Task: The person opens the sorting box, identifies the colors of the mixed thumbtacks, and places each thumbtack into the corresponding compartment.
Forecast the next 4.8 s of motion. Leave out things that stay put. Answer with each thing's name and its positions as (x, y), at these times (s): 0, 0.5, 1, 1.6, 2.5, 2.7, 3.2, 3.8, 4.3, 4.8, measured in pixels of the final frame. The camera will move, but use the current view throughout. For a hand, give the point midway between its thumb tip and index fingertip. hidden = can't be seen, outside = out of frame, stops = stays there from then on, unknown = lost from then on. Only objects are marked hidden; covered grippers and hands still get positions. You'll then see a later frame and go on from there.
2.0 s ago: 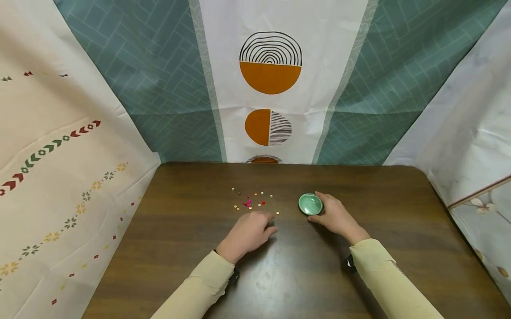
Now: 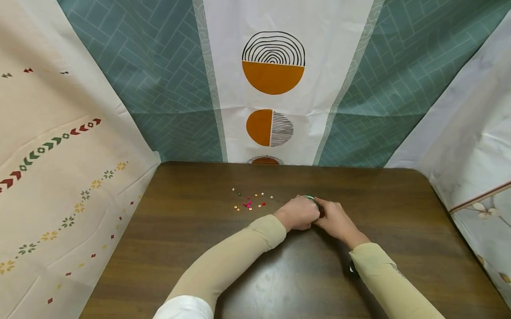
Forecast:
left hand: (306, 218) (308, 216) (307, 216) (303, 208) (300, 188) (299, 185) (296, 181) (259, 179) (257, 194) (258, 194)

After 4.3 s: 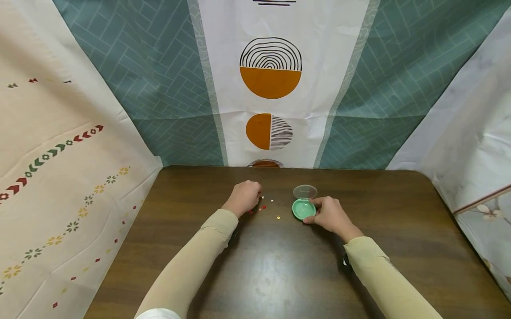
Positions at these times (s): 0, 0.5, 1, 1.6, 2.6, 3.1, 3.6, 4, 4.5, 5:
green thumbtack: (263, 198) hidden hidden (273, 197) (300, 204) stops
left hand: (257, 197) (258, 197) (254, 198) (271, 197) (298, 205) (299, 207) (298, 204) (271, 186) (264, 198) (270, 203)

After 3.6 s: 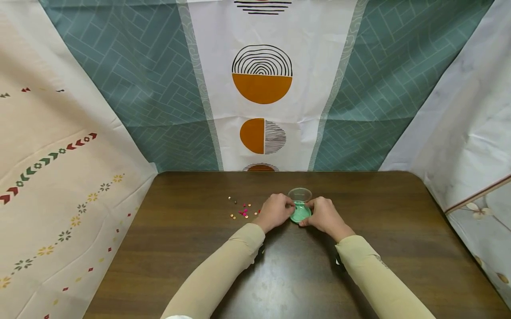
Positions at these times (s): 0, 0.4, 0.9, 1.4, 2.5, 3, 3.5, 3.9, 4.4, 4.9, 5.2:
green thumbtack: (267, 204) (267, 204) (267, 204) hidden hidden hidden hidden hidden (285, 203) (294, 208) (295, 209)
left hand: (293, 207) (265, 190) (259, 201) (265, 206) (264, 207) (267, 205) (262, 208) (265, 210) (283, 204) (292, 209) (294, 210)

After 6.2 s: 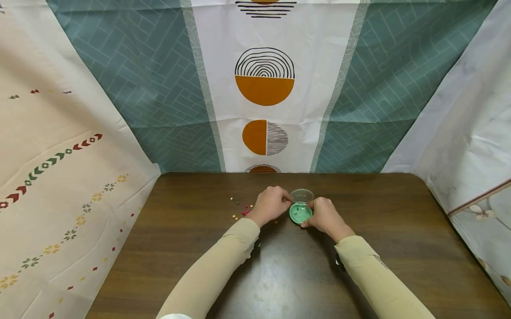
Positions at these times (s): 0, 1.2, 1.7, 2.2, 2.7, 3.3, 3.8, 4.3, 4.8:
left hand: (289, 203) (228, 197) (229, 200) (229, 200) (230, 201) (226, 201) (226, 201) (221, 205) (222, 207)

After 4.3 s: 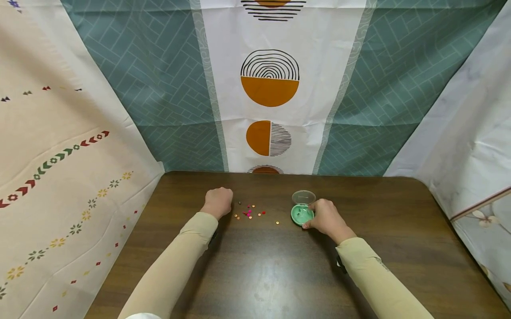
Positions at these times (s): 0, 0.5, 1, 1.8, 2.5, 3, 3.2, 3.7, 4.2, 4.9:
green thumbtack: hidden hidden (259, 196) (289, 206) (299, 209) (299, 210) (298, 209) hidden hidden hidden
left hand: (224, 204) (224, 206) (257, 199) (288, 206) (296, 211) (295, 213) (294, 210) (273, 192) (239, 194) (237, 204)

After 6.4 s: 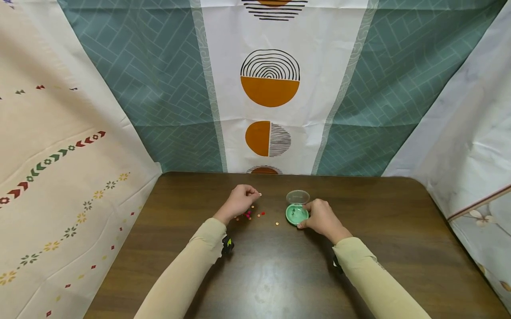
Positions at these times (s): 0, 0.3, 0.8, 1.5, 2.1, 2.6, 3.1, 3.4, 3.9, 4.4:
green thumbtack: (260, 194) (272, 197) (287, 205) hidden hidden hidden hidden hidden hidden hidden
left hand: (257, 196) (269, 199) (284, 206) (287, 212) (287, 215) (287, 215) (285, 212) (283, 204) (261, 197) (244, 197)

